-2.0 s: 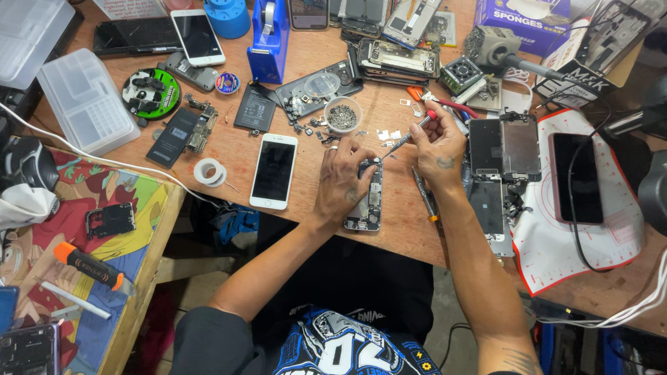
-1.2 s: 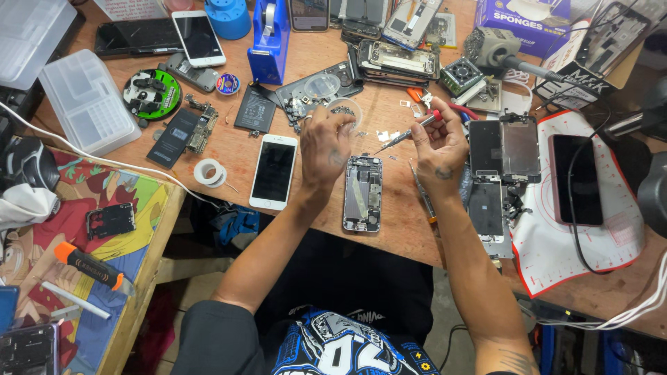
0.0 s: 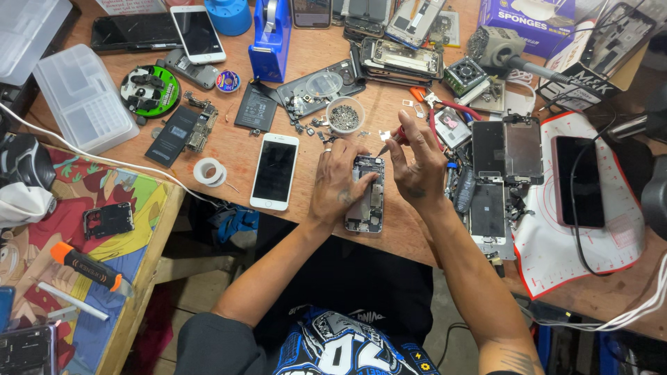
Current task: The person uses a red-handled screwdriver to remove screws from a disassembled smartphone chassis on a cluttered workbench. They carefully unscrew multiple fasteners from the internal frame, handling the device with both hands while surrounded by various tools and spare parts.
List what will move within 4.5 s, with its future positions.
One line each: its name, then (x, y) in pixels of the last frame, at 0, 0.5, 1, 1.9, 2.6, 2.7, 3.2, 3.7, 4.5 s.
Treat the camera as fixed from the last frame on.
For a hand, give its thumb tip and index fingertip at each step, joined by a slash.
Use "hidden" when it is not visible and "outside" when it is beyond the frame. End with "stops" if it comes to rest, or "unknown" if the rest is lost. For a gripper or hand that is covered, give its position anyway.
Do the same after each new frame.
red-handled screwdriver: (394, 141) (396, 136) (391, 140) (392, 137) (397, 138) (398, 137) (403, 136) (411, 134) (411, 134)
left hand: (379, 177)/(365, 152) (378, 175)/(365, 154) (379, 174)/(366, 153) (378, 175)/(366, 153) (379, 175)/(366, 153) (378, 175)/(367, 154) (376, 167)/(368, 154) (360, 140)/(359, 139) (383, 164)/(381, 153)
right hand: (388, 140)/(401, 111) (392, 135)/(408, 103) (380, 151)/(391, 122) (388, 144)/(395, 116) (395, 138)/(408, 111) (397, 136)/(411, 111) (407, 134)/(424, 108) (418, 131)/(437, 105) (415, 132)/(437, 104)

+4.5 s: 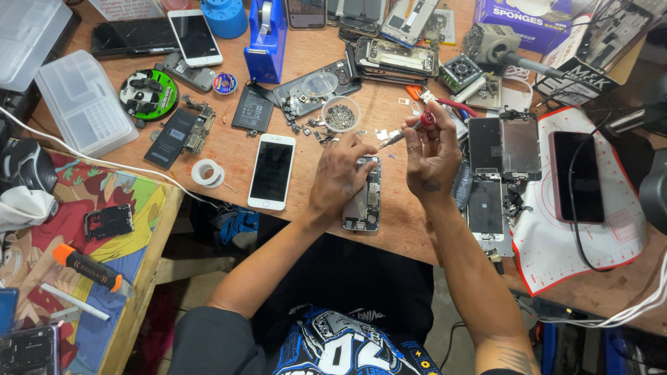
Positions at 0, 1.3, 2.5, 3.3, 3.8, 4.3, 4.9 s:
left hand: (377, 164)/(375, 153) (372, 155)/(369, 161) (377, 159)/(375, 159) (375, 162)/(366, 168) (369, 164)/(375, 155) (358, 171)/(367, 162) (372, 161)/(373, 164)
right hand: (408, 131)/(430, 103) (400, 133)/(418, 106) (399, 135)/(414, 108) (400, 134)/(416, 107) stops

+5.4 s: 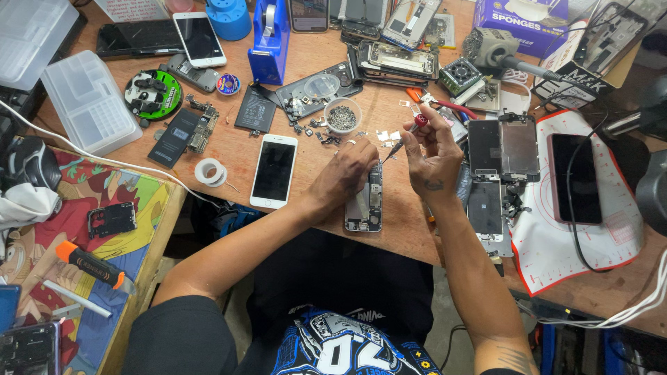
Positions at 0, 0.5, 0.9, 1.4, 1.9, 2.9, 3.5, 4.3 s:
right hand: (403, 133)/(422, 107) (404, 133)/(421, 107) (403, 133)/(421, 106) (405, 132)/(422, 106) (405, 131)/(422, 106) (399, 134)/(418, 108) (400, 134)/(417, 108) (394, 137)/(409, 114)

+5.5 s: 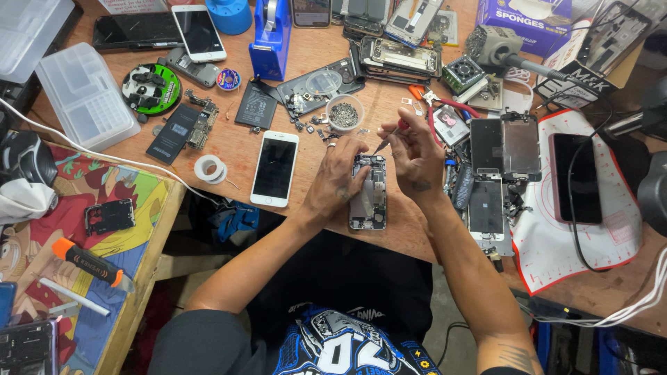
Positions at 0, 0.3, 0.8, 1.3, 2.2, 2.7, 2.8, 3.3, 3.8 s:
red-handled screwdriver: (393, 134) (391, 136) (391, 137) (394, 134) (391, 142) (387, 151) (386, 151) (379, 159) (382, 156)
open smartphone chassis: (368, 193) (367, 193) (368, 191) (367, 185) (373, 177) (374, 173) stops
left hand: (369, 170)/(367, 148) (367, 169)/(365, 148) (371, 242)/(367, 153) (364, 224)/(361, 195) (371, 214)/(369, 191) (375, 204)/(369, 183) (376, 203)/(369, 183) (377, 204)/(372, 182) (377, 198)/(372, 178)
right hand: (392, 136)/(402, 110) (388, 138)/(396, 116) (385, 141)/(397, 116) (390, 137)/(402, 111) (384, 143)/(389, 123) (379, 149)/(380, 138) (379, 151)/(379, 141) (385, 160)/(374, 153) (388, 157)/(381, 148)

